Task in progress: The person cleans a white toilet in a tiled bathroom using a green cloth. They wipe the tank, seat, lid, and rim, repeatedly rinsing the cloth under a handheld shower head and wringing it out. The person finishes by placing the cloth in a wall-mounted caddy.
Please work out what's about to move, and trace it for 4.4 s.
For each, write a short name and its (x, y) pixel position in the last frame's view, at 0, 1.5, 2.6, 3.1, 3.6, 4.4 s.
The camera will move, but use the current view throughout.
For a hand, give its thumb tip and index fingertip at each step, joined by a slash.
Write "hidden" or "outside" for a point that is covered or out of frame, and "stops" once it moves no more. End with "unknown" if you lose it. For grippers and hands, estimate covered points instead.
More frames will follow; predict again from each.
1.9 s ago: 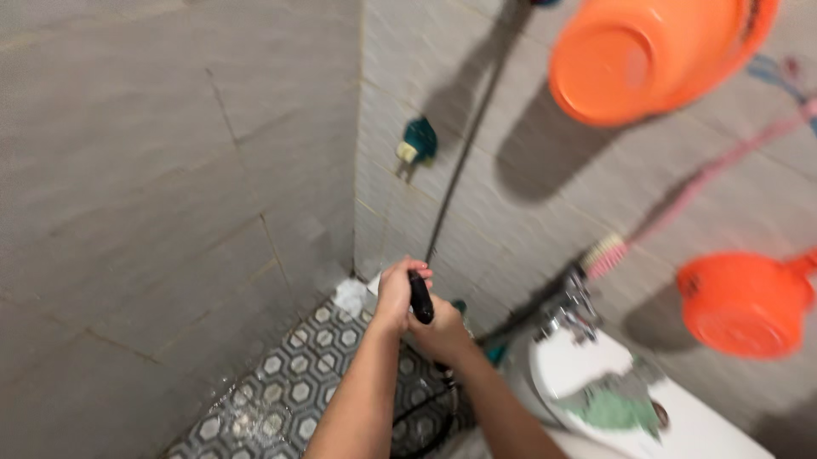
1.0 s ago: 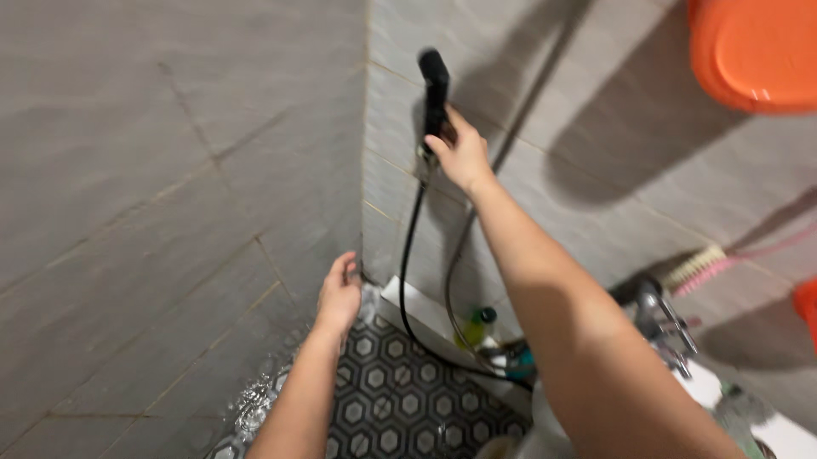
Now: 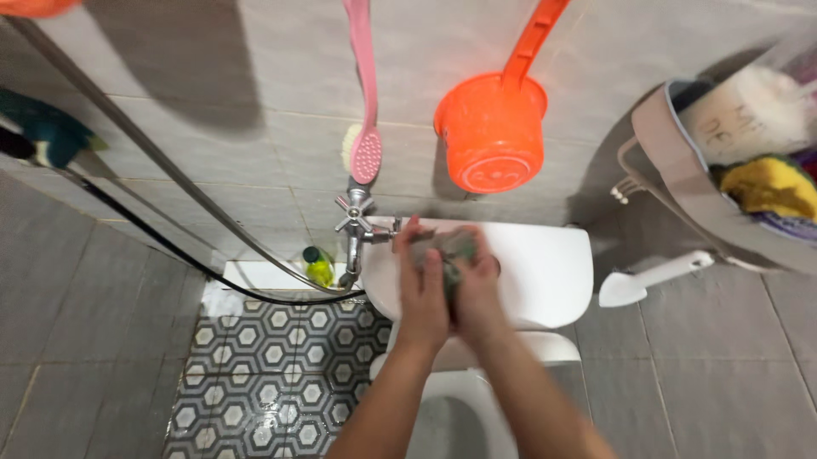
green cloth: (447, 261) (434, 338) (537, 254) (421, 278) (411, 308) (373, 359)
white toilet lid: (492, 348) (492, 348) (490, 407) (435, 392) (415, 448) (415, 448)
left hand: (429, 250)/(419, 221) (391, 271)/(404, 270) (416, 315)/(407, 301) (379, 388)/(359, 398) (378, 357)/(375, 366) (321, 299)/(333, 297)
right hand: (450, 250)/(450, 234) (479, 237)/(459, 240) (489, 249)/(509, 219) (389, 311)/(388, 260) (408, 326)/(396, 291) (366, 318)/(374, 283)

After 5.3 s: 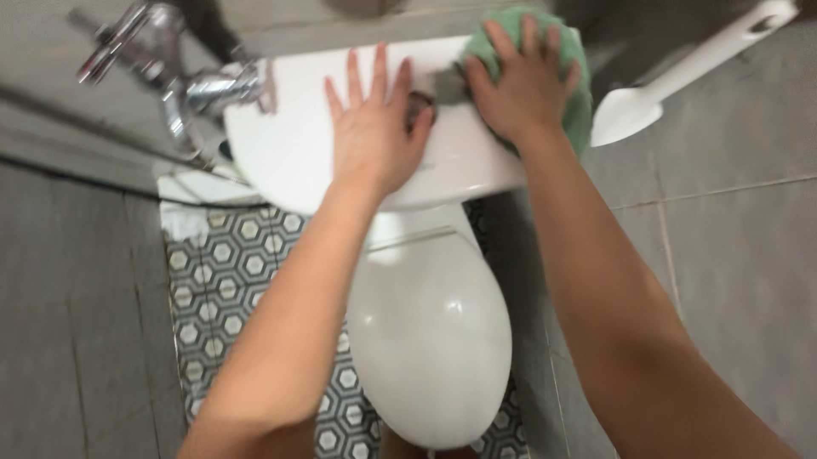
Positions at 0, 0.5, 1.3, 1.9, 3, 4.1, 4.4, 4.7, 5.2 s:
green cloth: (530, 79) (526, 177) (457, 216) (266, 170) (427, 57) (530, 73) (548, 30) (479, 195) (470, 192)
left hand: (433, 115)/(408, 58) (434, 112)/(435, 73) (327, 186)/(312, 148) (235, 256)/(210, 236) (283, 156)/(230, 104) (370, 149)/(355, 97) (369, 145)/(357, 94) (402, 256)/(386, 219) (405, 280)/(376, 260)
right hand: (478, 71)/(496, 33) (532, 189)/(515, 161) (451, 237)/(432, 228) (287, 173)/(249, 152) (384, 60)/(395, 36) (504, 76)/(525, 14) outside (450, 191)/(461, 158) (411, 199)/(421, 193)

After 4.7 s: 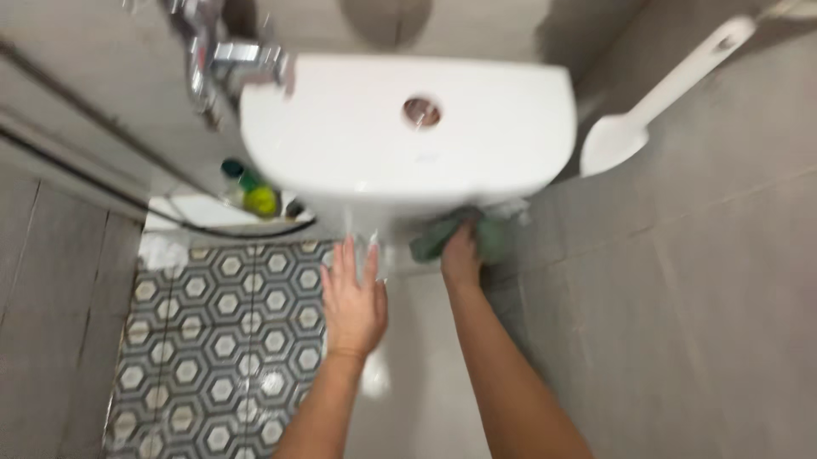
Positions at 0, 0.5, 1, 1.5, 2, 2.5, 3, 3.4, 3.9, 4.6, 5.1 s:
green cloth: (465, 236) (458, 244) (454, 234) (374, 297) (350, 325) (445, 291) (480, 286) (456, 437) (469, 393) (539, 322) (499, 197)
white toilet lid: (415, 372) (415, 372) (415, 372) (415, 372) (415, 372) (415, 372) (415, 372) (415, 372) (411, 347) (440, 322) (431, 244)
left hand: (381, 284)/(372, 244) (381, 320)/(356, 294) (375, 320)/(350, 295) (341, 325)/(315, 304) (285, 411)/(269, 386) (362, 382)/(349, 355) (363, 392)/(351, 363) (354, 383)/(342, 354) (404, 428)/(374, 390) (463, 365)/(460, 331) (417, 195)/(418, 163)
right hand: (437, 228)/(451, 200) (400, 243)/(411, 240) (443, 237)/(440, 232) (363, 333)/(355, 307) (327, 366)/(329, 352) (403, 307)/(432, 271) (459, 283)/(472, 286) (410, 440)/(436, 409) (451, 403)/(482, 383) (573, 313)/(547, 283) (457, 221)/(470, 183)

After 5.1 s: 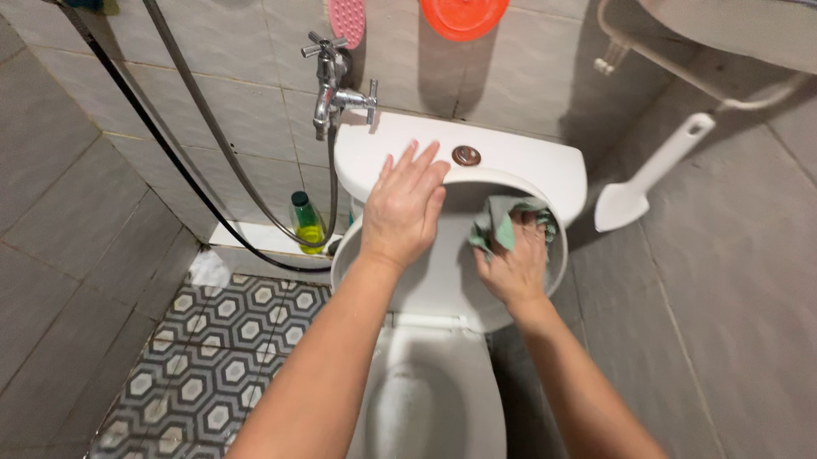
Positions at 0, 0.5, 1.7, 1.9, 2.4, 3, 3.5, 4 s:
green cloth: (511, 226) (512, 205) (456, 314) (428, 323) (447, 332) outside outside outside
white toilet seat: (428, 402) (428, 402) (428, 402) (428, 402) (428, 402) (428, 402) (428, 402) (419, 420)
left hand: (443, 185)/(447, 162) (366, 219)/(368, 186) (351, 288)/(347, 272) (348, 329)/(338, 307) (343, 395)/(338, 368) (333, 385)/(330, 358) outside/(367, 455) outside
right hand: (472, 243)/(487, 211) (479, 216)/(491, 205) (421, 334)/(420, 313) (393, 347)/(391, 335) (439, 349)/(439, 326) outside/(425, 453) outside outside

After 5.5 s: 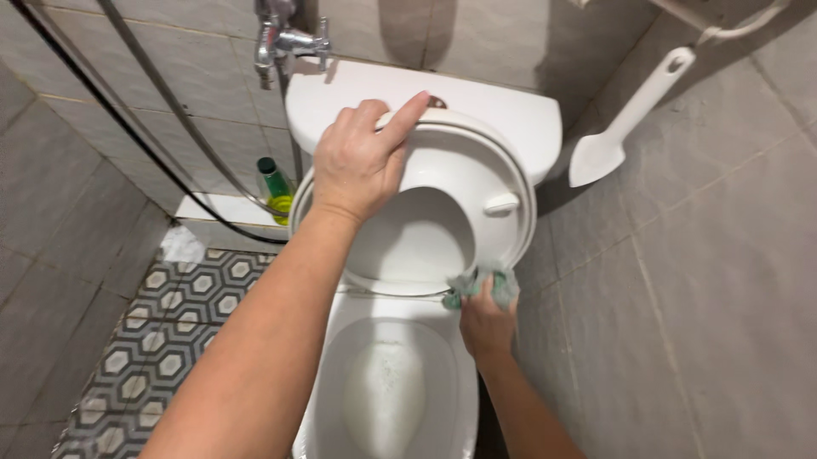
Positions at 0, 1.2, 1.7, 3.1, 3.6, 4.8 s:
green cloth: (483, 289) (351, 276) (447, 303) (304, 449) (456, 317) hidden
white toilet seat: (415, 210) (406, 243) stops
left hand: (404, 139)/(426, 93) (294, 254)/(291, 205) (296, 266)/(292, 216) (291, 372)/(269, 345) (317, 413)/(292, 388) (330, 356)/(311, 330)
right hand: (462, 285)/(480, 278) (322, 265)/(319, 239) (432, 310)/(439, 305) outside/(290, 453) (448, 322)/(479, 322) (429, 406)/(410, 399)

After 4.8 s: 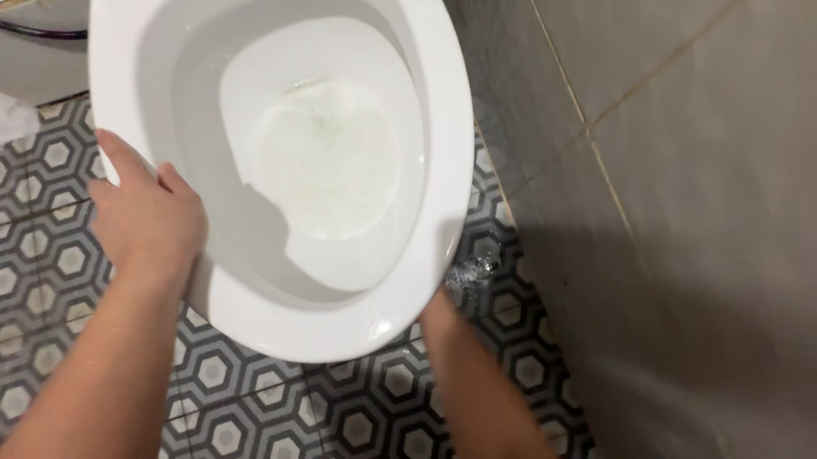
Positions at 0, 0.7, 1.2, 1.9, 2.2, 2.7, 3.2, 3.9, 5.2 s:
green cloth: hidden (369, 344) (300, 246) (285, 258) (277, 265) (203, 253) (444, 110) outside (49, 13)
left hand: (169, 172)/(90, 132) (157, 178)/(85, 134) (158, 250)/(183, 234) (176, 230)/(200, 210) (164, 299)/(159, 261) (137, 336)/(128, 290) (165, 234)/(77, 214) (149, 244)/(87, 236) (148, 243)/(87, 241)
right hand: (409, 207)/(379, 210) (313, 348)/(288, 337) (281, 261)/(263, 238) (329, 275)/(305, 257) (318, 336)/(291, 309) (253, 306)/(208, 279) (399, 94)/(455, 56) (278, 15)/outside (36, 69)/outside

